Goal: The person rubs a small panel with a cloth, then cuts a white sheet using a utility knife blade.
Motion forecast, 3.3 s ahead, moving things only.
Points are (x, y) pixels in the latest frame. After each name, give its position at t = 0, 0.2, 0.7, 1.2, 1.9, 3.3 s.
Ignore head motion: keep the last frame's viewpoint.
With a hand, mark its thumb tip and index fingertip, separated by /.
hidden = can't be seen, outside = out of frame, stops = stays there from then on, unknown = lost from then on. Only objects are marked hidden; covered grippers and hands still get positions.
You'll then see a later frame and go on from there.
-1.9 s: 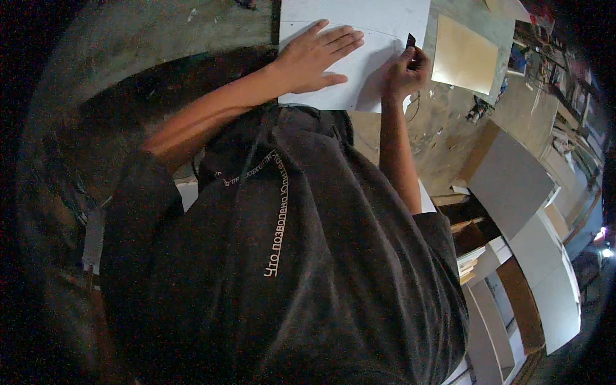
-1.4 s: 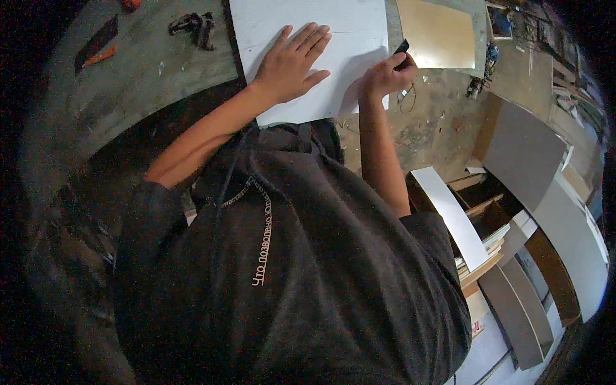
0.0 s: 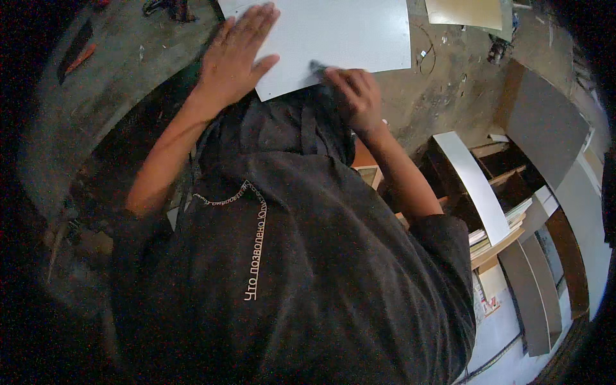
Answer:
black utility knife blade: (319, 68) (344, 52) (252, 50) (245, 40) hidden outside
left hand: (276, 54)/(278, 11) (251, 2)/outside outside outside outside unknown
right hand: (343, 81)/(333, 68) (348, 54)/(345, 49) (266, 68)/(257, 55) (259, 35)/(255, 31) (264, 57)/(259, 51) outside

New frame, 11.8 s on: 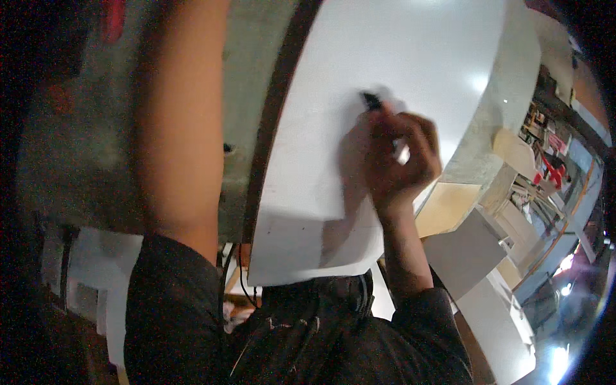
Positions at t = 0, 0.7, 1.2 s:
black utility knife blade: (372, 102) (367, 127) (396, 147)
right hand: (375, 115)/(378, 113) (380, 156)/(387, 154) (391, 149)/(395, 149)

